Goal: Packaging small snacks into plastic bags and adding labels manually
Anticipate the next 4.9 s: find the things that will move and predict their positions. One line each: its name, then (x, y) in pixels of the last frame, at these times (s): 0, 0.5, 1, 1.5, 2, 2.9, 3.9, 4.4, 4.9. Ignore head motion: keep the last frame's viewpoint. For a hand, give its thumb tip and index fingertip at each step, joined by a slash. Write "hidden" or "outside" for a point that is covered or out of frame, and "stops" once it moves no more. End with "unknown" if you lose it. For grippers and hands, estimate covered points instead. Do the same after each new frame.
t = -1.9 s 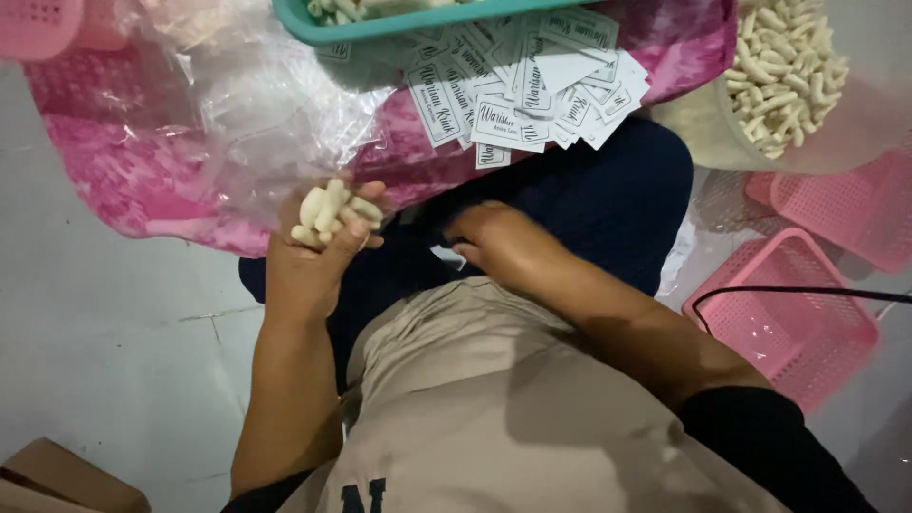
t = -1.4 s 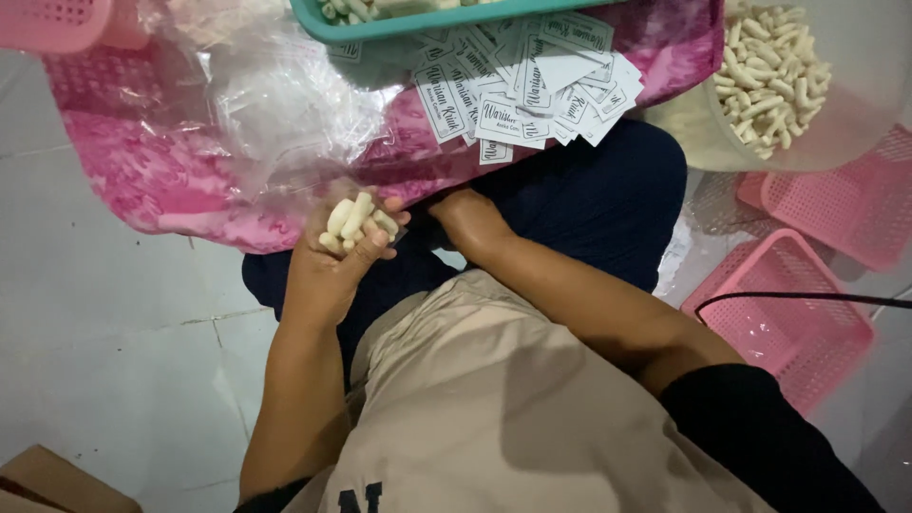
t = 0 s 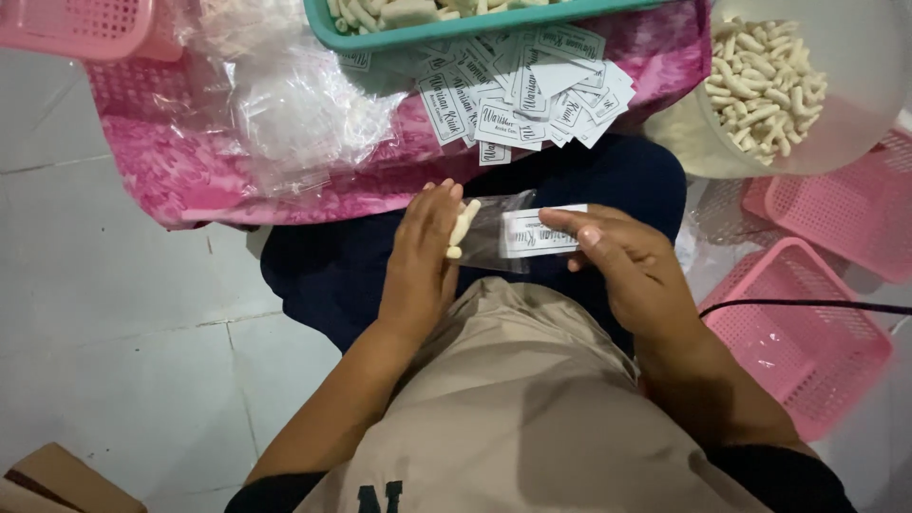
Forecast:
clear plastic bag filled with snack sticks: (482, 231) (483, 229) (501, 234) (511, 236) (513, 226) (534, 200) (523, 189) stops
white printed paper label: (543, 231) (541, 227) (518, 237) (536, 241) (538, 234) (566, 208) (532, 194) (527, 205) (524, 202)
left hand: (463, 239)/(458, 188) (460, 231)/(456, 184) (479, 250)/(469, 197) (478, 253)/(471, 205) (480, 248)/(473, 202) (503, 227)/(495, 178) (472, 208)/(480, 165) (475, 207)/(482, 160) (490, 228)/(483, 164)
right hand: (582, 231)/(550, 215) (576, 223)/(538, 209) (519, 251)/(515, 236) (549, 253)/(541, 230) (562, 252)/(572, 190) (589, 206)/(574, 147) (560, 192)/(581, 121) (545, 223)/(567, 134) (558, 198)/(571, 187)

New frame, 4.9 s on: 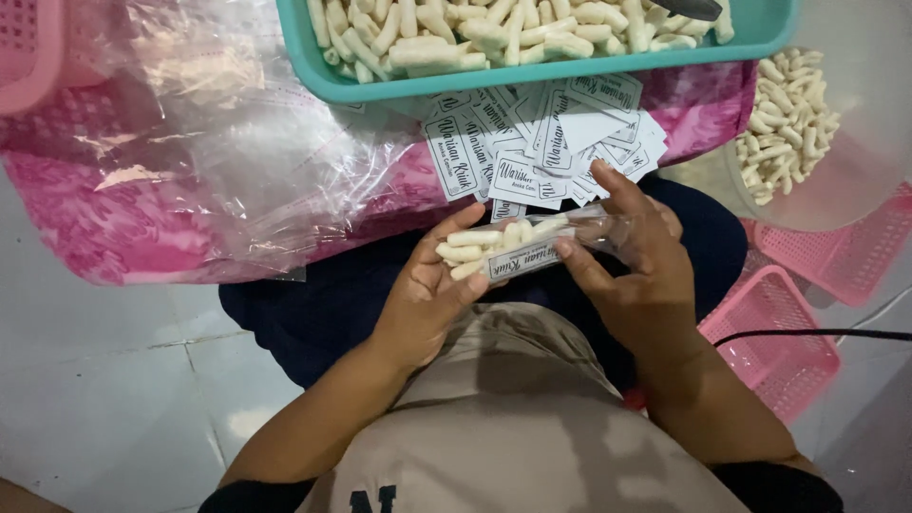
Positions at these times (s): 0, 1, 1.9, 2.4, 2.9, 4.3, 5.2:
clear plastic bag filled with snack sticks: (524, 244) (514, 248) (518, 249) (516, 249) (509, 255) (502, 251) (506, 260)
white printed paper label: (524, 258) (511, 264) (512, 262) (505, 260) (500, 268) (479, 271) (481, 280)
left hand: (485, 289)/(479, 209) (488, 286)/(471, 209) (487, 282)/(482, 225) (474, 264)/(487, 227) (484, 279)/(477, 208) (481, 282)/(469, 212) (485, 288)/(477, 223)
right hand: (562, 255)/(577, 245) (541, 270)/(575, 196) (535, 271)/(561, 194) (536, 265)/(559, 189) (526, 265)/(543, 205) (547, 282)/(570, 198) (534, 296)/(571, 202)

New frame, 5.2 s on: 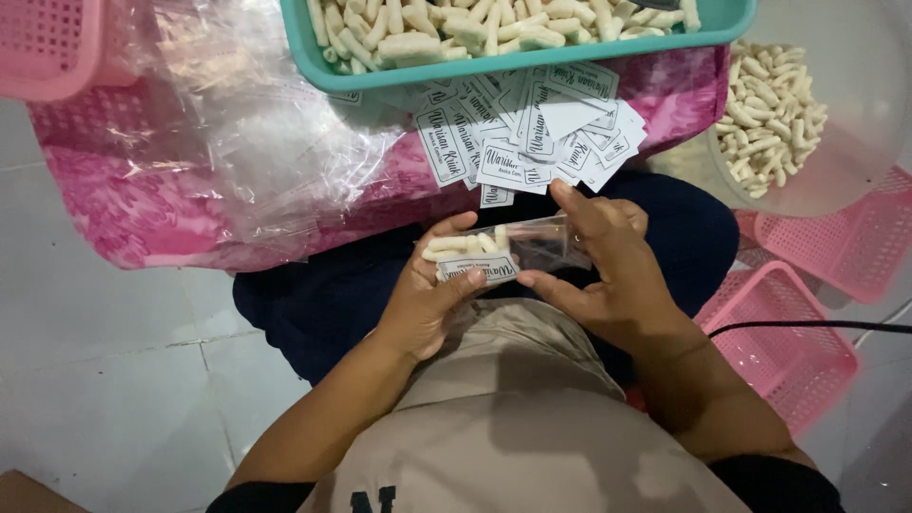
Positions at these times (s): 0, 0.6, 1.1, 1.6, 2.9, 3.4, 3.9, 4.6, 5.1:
clear plastic bag filled with snack sticks: (499, 251) (511, 257) (478, 256) (489, 270) (486, 248) (485, 248) (486, 245) (486, 236) (488, 250)
white printed paper label: (476, 271) (480, 269) (483, 267) (493, 275) (499, 258) (495, 263) hidden hidden hidden
left hand: (480, 279)/(472, 219) (464, 299)/(459, 208) (485, 282)/(479, 243) (477, 250)/(479, 243) (480, 264)/(459, 203) (475, 263)/(475, 227) (483, 269)/(477, 222) (477, 254)/(480, 245) (474, 261)/(475, 253)
right hand: (527, 285)/(553, 190) (565, 276)/(552, 197) (589, 245)/(605, 186) (500, 250)/(498, 237) (514, 243)/(508, 235) (507, 261)/(510, 231) (507, 264)/(511, 237) (506, 256)/(507, 245) (503, 265)/(511, 245)

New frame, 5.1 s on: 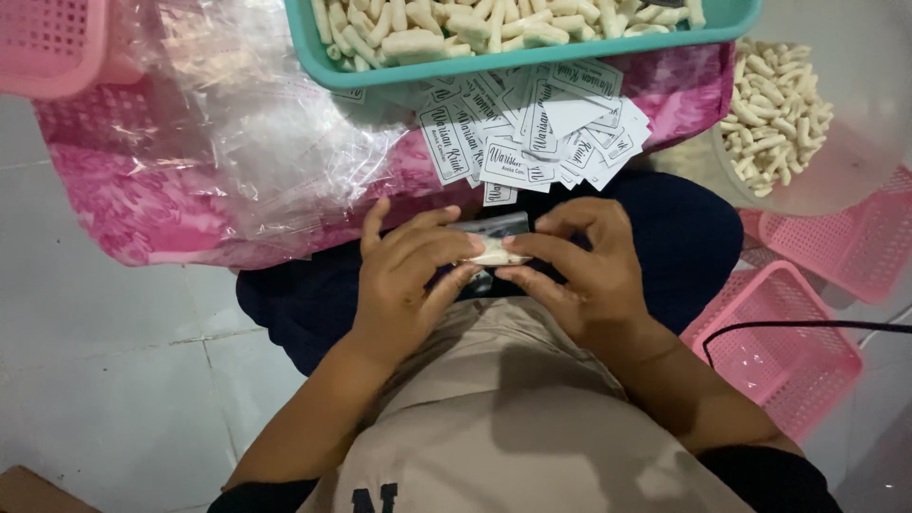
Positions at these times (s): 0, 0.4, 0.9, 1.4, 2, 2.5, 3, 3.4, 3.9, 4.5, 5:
clear plastic bag: hidden hidden hidden hidden hidden hidden hidden outside (409, 261) (461, 238) (475, 254)
left hand: (478, 259)/(478, 251) (494, 263)/(478, 210) outside outside outside (238, 40)/outside (199, 32)/outside outside (319, 219)/(342, 178) (453, 241)/(442, 191) (479, 249)/(464, 255)
right hand: (506, 263)/(514, 242) (516, 236)/(519, 214) (478, 280)/(464, 259) (476, 258)/(461, 238) (479, 265)/(461, 245) (473, 288)/(454, 266) (484, 306)/(469, 283) (466, 317)/(449, 296) (408, 352)/(401, 299) (468, 247)/(470, 235) (494, 223)/(489, 235)

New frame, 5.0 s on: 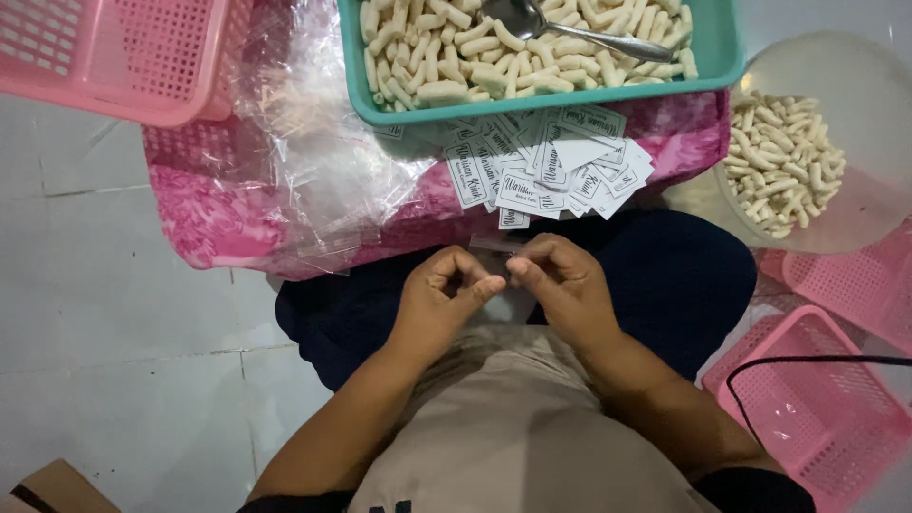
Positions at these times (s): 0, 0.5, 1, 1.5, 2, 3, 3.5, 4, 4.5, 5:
clear plastic bag: (499, 288) (498, 300) (495, 305) (495, 304) (491, 299) (485, 285) (493, 288) (488, 247) (473, 251) (456, 247)
left hand: (502, 283)/(489, 289) (502, 274)/(492, 287) (494, 278)/(480, 285) (492, 279)/(486, 284) (487, 283)/(486, 282) (488, 284)/(491, 276) (492, 288)/(503, 273) (475, 263)/(476, 232) (475, 260)/(466, 259) (432, 285)/(435, 186)
right hand: (516, 260)/(512, 271) (510, 266)/(508, 274) (497, 280)/(493, 266) (508, 274)/(504, 266) (509, 282)/(512, 256) (494, 298)/(496, 289) (495, 318)/(497, 310) (513, 277)/(501, 266) (507, 282)/(499, 264) (500, 289)/(488, 234)

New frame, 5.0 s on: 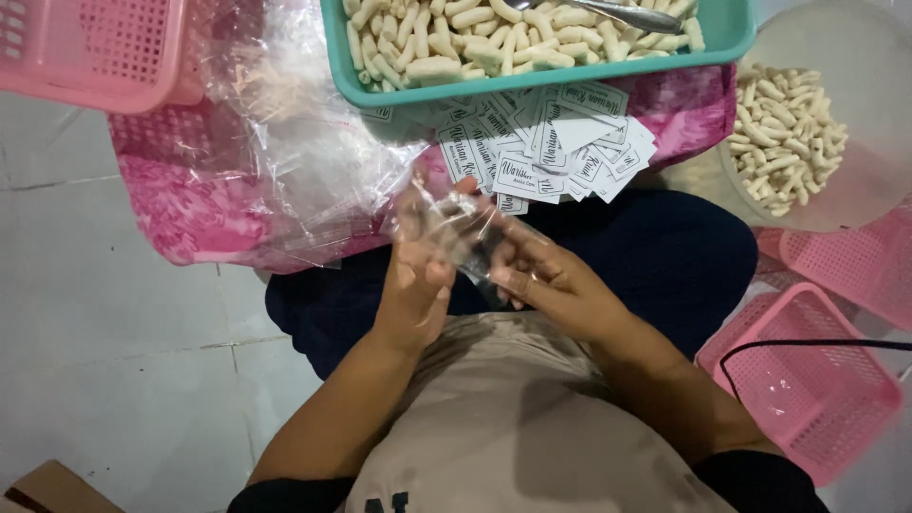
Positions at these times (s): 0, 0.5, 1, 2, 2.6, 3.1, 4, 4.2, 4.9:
clear plastic bag: (453, 232) (451, 233) (300, 123) (306, 119) (271, 124) outside outside outside outside
metal spoon: (589, 6) (589, 6) (586, 2) (529, 36) (524, 5) outside outside outside outside
left hand: (430, 273)/(429, 169) (407, 194)/(409, 161) (205, 73)/(214, 53) (223, 53)/(246, 37) (164, 72)/(186, 60) outside outside outside outside
right hand: (500, 275)/(486, 219) (495, 282)/(465, 265) (621, 33)/outside (560, 49)/(566, 24) (557, 35)/(560, 10) outside outside outside outside

